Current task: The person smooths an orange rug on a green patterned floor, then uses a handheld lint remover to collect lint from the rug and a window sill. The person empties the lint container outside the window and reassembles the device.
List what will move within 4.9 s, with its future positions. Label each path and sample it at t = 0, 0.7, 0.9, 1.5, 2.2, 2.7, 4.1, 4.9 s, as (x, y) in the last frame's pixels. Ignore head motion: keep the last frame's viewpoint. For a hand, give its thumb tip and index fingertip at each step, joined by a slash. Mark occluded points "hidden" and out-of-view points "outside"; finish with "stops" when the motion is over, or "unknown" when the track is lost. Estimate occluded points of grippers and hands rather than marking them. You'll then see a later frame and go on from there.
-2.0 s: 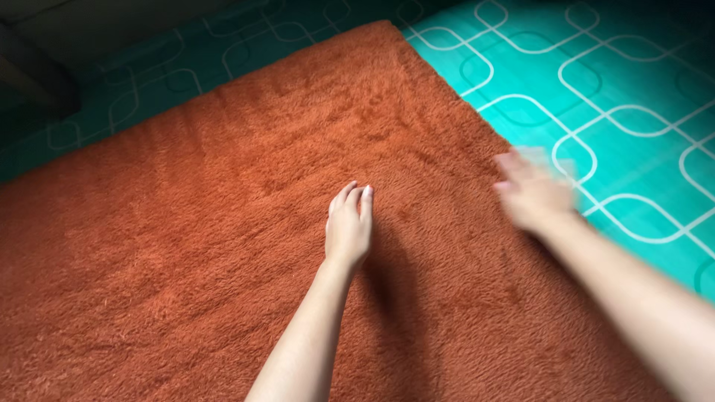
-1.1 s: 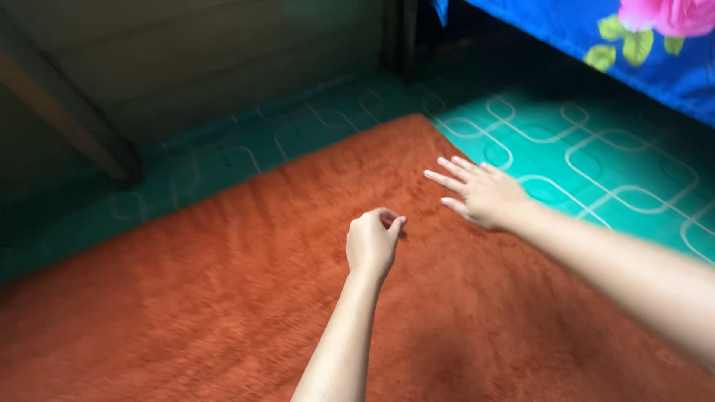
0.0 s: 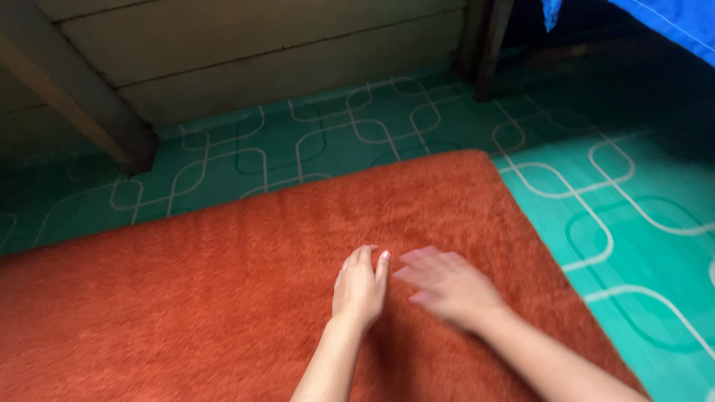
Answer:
left hand: (385, 255)/(372, 248) (405, 206)/(392, 190) (396, 198)/(389, 184) (408, 205)/(391, 184) (533, 264)/(529, 234) (523, 278)/(534, 252) outside/(509, 322) outside/(507, 324)
right hand: (418, 297)/(406, 270) (444, 197)/(450, 168) (413, 208)/(407, 183) (464, 198)/(456, 177) (542, 255)/(542, 231) (546, 271)/(551, 273) (537, 386)/(533, 375) (591, 326)/(595, 327)

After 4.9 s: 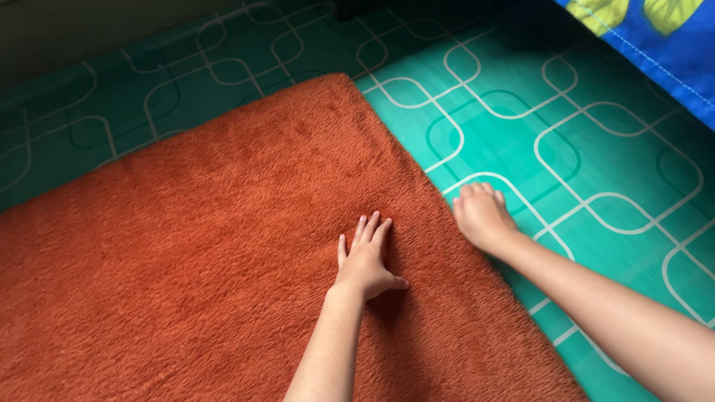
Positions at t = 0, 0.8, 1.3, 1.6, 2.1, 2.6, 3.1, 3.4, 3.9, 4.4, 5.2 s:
left hand: (407, 293)/(388, 216) (399, 254)/(391, 215) (436, 294)/(436, 244) (439, 330)/(445, 275) (465, 360)/(475, 302) outside/(473, 335) outside/(470, 327) (434, 354)/(443, 293) (411, 356)/(421, 299) (312, 390)/(317, 330) (178, 400)/(174, 335)
right hand: (453, 200)/(457, 200) (449, 261)/(434, 231) (472, 314)/(473, 271) (497, 338)/(502, 296) (518, 371)/(518, 354) outside/(477, 389) (558, 335)/(561, 334) (502, 398)/(491, 356) (511, 321)/(507, 295) (420, 303)/(408, 272) (318, 273)/(302, 236)

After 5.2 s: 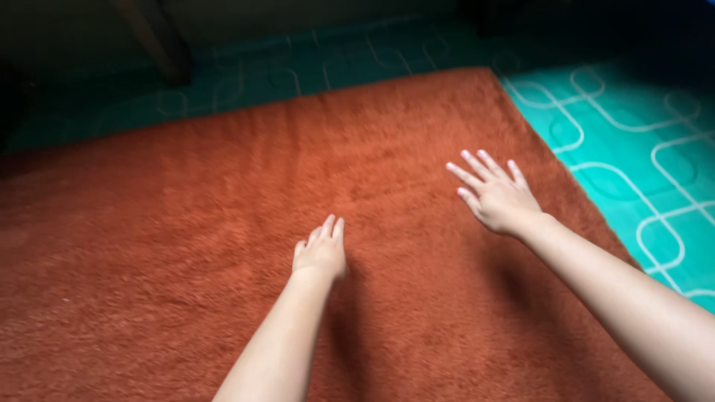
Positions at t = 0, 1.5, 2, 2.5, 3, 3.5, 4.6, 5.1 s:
left hand: (333, 261)/(337, 216) outside outside (4, 307)/outside (30, 311)/(19, 310) outside (2, 310)/outside (71, 224)/(58, 232)
right hand: (461, 194)/(452, 166) outside outside (75, 244)/(49, 234) (89, 225)/(68, 208) outside (124, 209)/(111, 196) (128, 172)/(108, 157)

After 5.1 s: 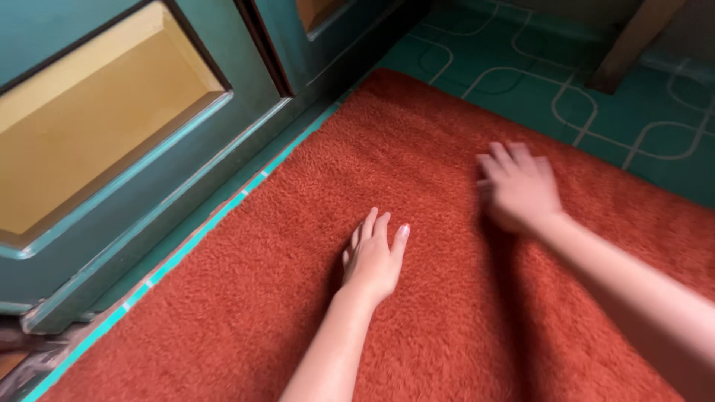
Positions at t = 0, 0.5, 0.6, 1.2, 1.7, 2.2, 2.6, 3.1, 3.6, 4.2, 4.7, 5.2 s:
left hand: (406, 228)/(384, 213) (408, 196)/(390, 185) (401, 190)/(391, 180) (372, 197)/(373, 171) (365, 192)/(364, 159) (362, 189)/(362, 156) (422, 185)/(417, 155) (546, 199)/(531, 166) (649, 237)/(624, 202) (646, 245)/(621, 212) (602, 240)/(577, 210) (476, 238)/(455, 208)
right hand: (477, 194)/(469, 163) (473, 181)/(470, 149) (425, 220)/(414, 192) (408, 193)/(392, 170) (395, 140)/(383, 124) (481, 171)/(467, 147) (577, 224)/(565, 203) outside outside (660, 296)/(648, 259) (651, 262)/(647, 230) (496, 277)/(482, 244)

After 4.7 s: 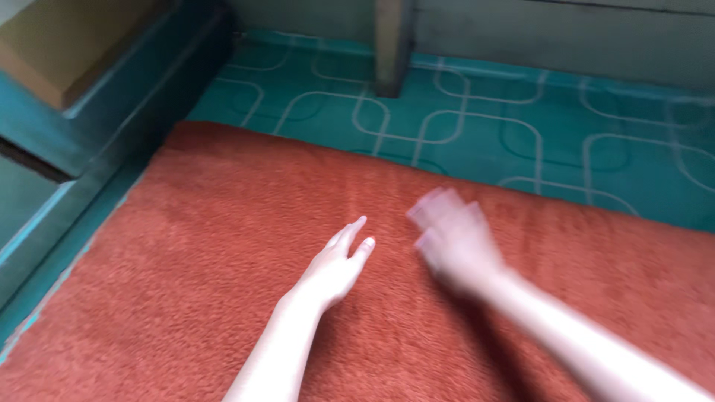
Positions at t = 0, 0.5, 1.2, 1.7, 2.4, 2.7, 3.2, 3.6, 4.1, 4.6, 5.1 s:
left hand: (372, 241)/(361, 217) (243, 279)/(236, 250) outside outside outside outside outside outside outside outside outside
right hand: (430, 245)/(422, 217) (295, 305)/(276, 276) (64, 314)/(25, 275) (114, 337)/(100, 293) (19, 381)/(37, 330) outside outside outside outside outside outside

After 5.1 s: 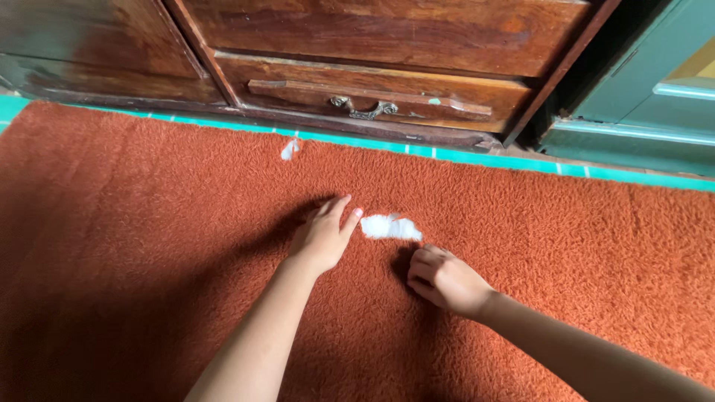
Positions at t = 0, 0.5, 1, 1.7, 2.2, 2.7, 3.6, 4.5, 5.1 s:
left hand: (357, 210)/(346, 196) (359, 222)/(343, 207) (371, 228)/(354, 211) (385, 239)/(376, 221) (380, 235)/(374, 219) (380, 231)/(377, 218) (404, 210)/(401, 197) (380, 206)/(369, 192) (112, 274)/(114, 258)
right hand: (413, 286)/(416, 278) (409, 285)/(419, 276) (415, 290)/(423, 294) (470, 180)/(470, 188) (444, 218)/(432, 235) (450, 218)/(437, 208) (602, 221)/(637, 210) (423, 217)/(426, 197) (232, 311)/(230, 275)

